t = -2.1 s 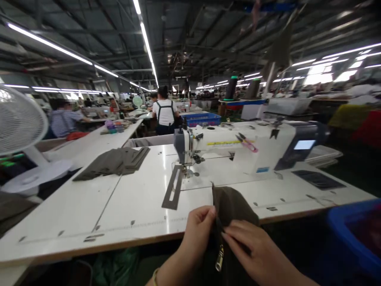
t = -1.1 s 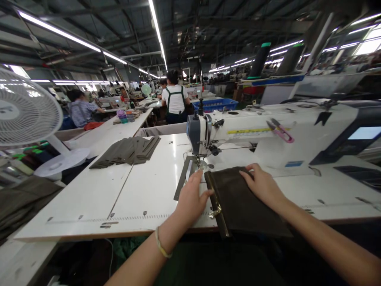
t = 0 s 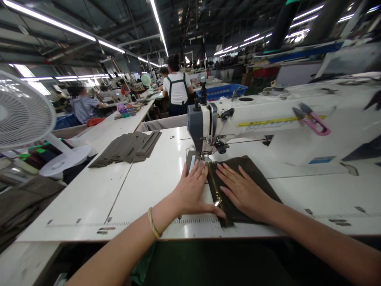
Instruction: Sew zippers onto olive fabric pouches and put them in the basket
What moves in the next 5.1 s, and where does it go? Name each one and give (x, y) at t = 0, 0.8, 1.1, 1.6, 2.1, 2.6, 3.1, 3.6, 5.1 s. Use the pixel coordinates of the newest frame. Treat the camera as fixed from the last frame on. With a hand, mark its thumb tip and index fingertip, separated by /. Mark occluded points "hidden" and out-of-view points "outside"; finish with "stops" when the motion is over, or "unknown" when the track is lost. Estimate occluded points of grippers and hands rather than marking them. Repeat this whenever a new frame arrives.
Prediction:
olive fabric pouch with gold zipper: (241, 191) (239, 196) (240, 195) (246, 202) (244, 192) (248, 190) (249, 189) (246, 193) (236, 177)
olive slotted zipper facing strip: (190, 163) (194, 216) (193, 211) (218, 211) (213, 204) (206, 202) (207, 202) (213, 203) (213, 190)
left hand: (225, 217)/(208, 167) (177, 243)/(193, 217) (179, 199)/(190, 192) (206, 186)/(212, 181) (205, 184)/(210, 181) (204, 184)/(213, 178) (204, 183)/(213, 176) (204, 184)/(210, 179) (206, 170)/(209, 169)
right hand: (223, 187)/(216, 172) (220, 184)/(212, 171) (218, 182)/(210, 170) (222, 190)/(209, 175) (216, 187)/(206, 172) (216, 185)/(208, 170) (219, 191)/(208, 172) (226, 184)/(218, 179) (219, 174)/(209, 168)

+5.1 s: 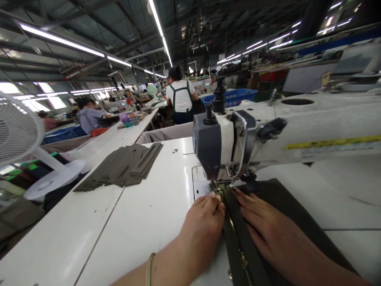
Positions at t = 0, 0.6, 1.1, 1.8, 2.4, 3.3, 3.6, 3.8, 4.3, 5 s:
olive fabric pouch with gold zipper: (280, 230) (279, 236) (277, 224) (283, 235) (275, 210) (264, 197) (261, 198) (261, 197) (265, 195) (267, 199)
olive slotted zipper facing strip: (238, 246) (238, 248) (236, 236) (235, 229) (231, 208) (223, 206) (229, 204) (230, 207) (230, 200) (230, 208)
left hand: (224, 210)/(228, 206) (222, 211)/(226, 209) (219, 209)/(223, 204) (225, 234)/(228, 224) (221, 211)/(225, 205) (222, 216)/(224, 211) (216, 221)/(226, 208) (220, 219)/(229, 211) (220, 218)/(231, 211) (224, 229)/(231, 222)
right hand: (246, 219)/(228, 204) (244, 217)/(225, 201) (248, 234)/(229, 222) outside/(236, 281) (252, 253)/(231, 243) (229, 208)/(221, 204) (233, 193)/(228, 199) (233, 193)/(232, 198) (230, 180)/(235, 184) (248, 223)/(231, 218)

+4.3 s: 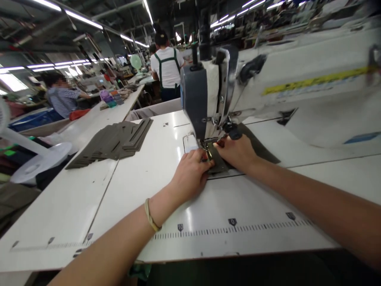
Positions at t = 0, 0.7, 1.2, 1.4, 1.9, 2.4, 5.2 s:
olive fabric pouch with gold zipper: (243, 149) (244, 149) (243, 140) (240, 139) (239, 139) (239, 139) (257, 175)
olive slotted zipper facing strip: (215, 158) (214, 161) (213, 154) (211, 151) (210, 151) (209, 152) (234, 149)
left hand: (206, 171)/(215, 165) (209, 176)/(214, 172) (207, 164)/(212, 163) (205, 161)/(208, 159) (205, 160)/(206, 161) (203, 159)/(202, 160) (209, 165)/(210, 162)
right hand: (215, 143)/(220, 146) (227, 169)/(215, 169) (223, 160)/(215, 164) (222, 155)/(215, 160) (220, 154)/(215, 159) (219, 151)/(214, 155) (235, 132)/(238, 136)

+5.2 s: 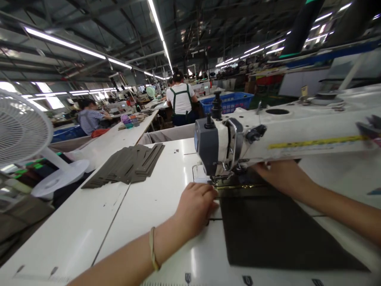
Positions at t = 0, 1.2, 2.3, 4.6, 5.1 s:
olive fabric pouch with gold zipper: (274, 222) (270, 224) (265, 214) (277, 239) (275, 240)
olive slotted zipper facing strip: (247, 189) (259, 182) (242, 183) (237, 240) (238, 241)
left hand: (221, 203)/(222, 198) (217, 194)/(217, 196) (210, 193)/(212, 195) (219, 214)/(223, 210) (217, 208)/(219, 212)
right hand: (247, 171)/(250, 174) (229, 199)/(220, 187) (249, 190)/(242, 179) unknown

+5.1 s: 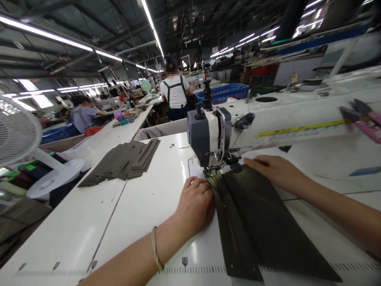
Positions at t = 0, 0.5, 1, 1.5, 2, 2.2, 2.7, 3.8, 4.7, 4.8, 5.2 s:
olive fabric pouch with gold zipper: (265, 222) (263, 225) (263, 223) (260, 219) (258, 211) (261, 209) (256, 208) (244, 183) (243, 184) (244, 186) (248, 183)
olive slotted zipper facing strip: (231, 226) (230, 223) (232, 225) (228, 223) (229, 220) (230, 219) (231, 221) (221, 193) (222, 194) (222, 197) (219, 193)
left hand: (212, 198)/(213, 201) (206, 192)/(210, 190) (215, 193)/(219, 190) (212, 192)/(216, 190) (211, 206)/(219, 201) (213, 214)/(220, 200) (214, 217)/(222, 206) (207, 190)/(211, 189) (214, 192)/(218, 188) (212, 195)/(217, 189) (215, 195)/(217, 194)
right hand: (249, 159)/(258, 173) (228, 185)/(224, 176) (228, 188)/(220, 181) (223, 193)/(218, 189) (245, 248)/(230, 234) (246, 267)/(232, 243) (228, 207)/(218, 190) (220, 185)/(213, 180) unknown

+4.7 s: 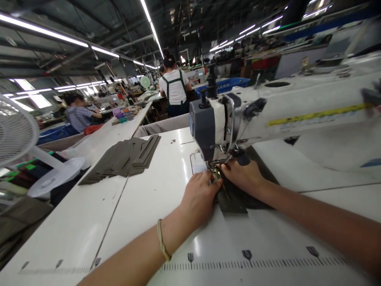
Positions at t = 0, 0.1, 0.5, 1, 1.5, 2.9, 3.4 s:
olive fabric pouch with gold zipper: (249, 179) (250, 181) (254, 177) (250, 172) (250, 170) (245, 166) (244, 163)
olive slotted zipper facing strip: (226, 189) (227, 193) (224, 189) (220, 183) (219, 179) (216, 176) (216, 174)
left hand: (219, 188)/(223, 183) (216, 190)/(221, 184) (220, 191)/(222, 190) (215, 187)/(220, 184) (216, 185)/(221, 184) (214, 185)/(216, 182) (214, 180)/(214, 182)

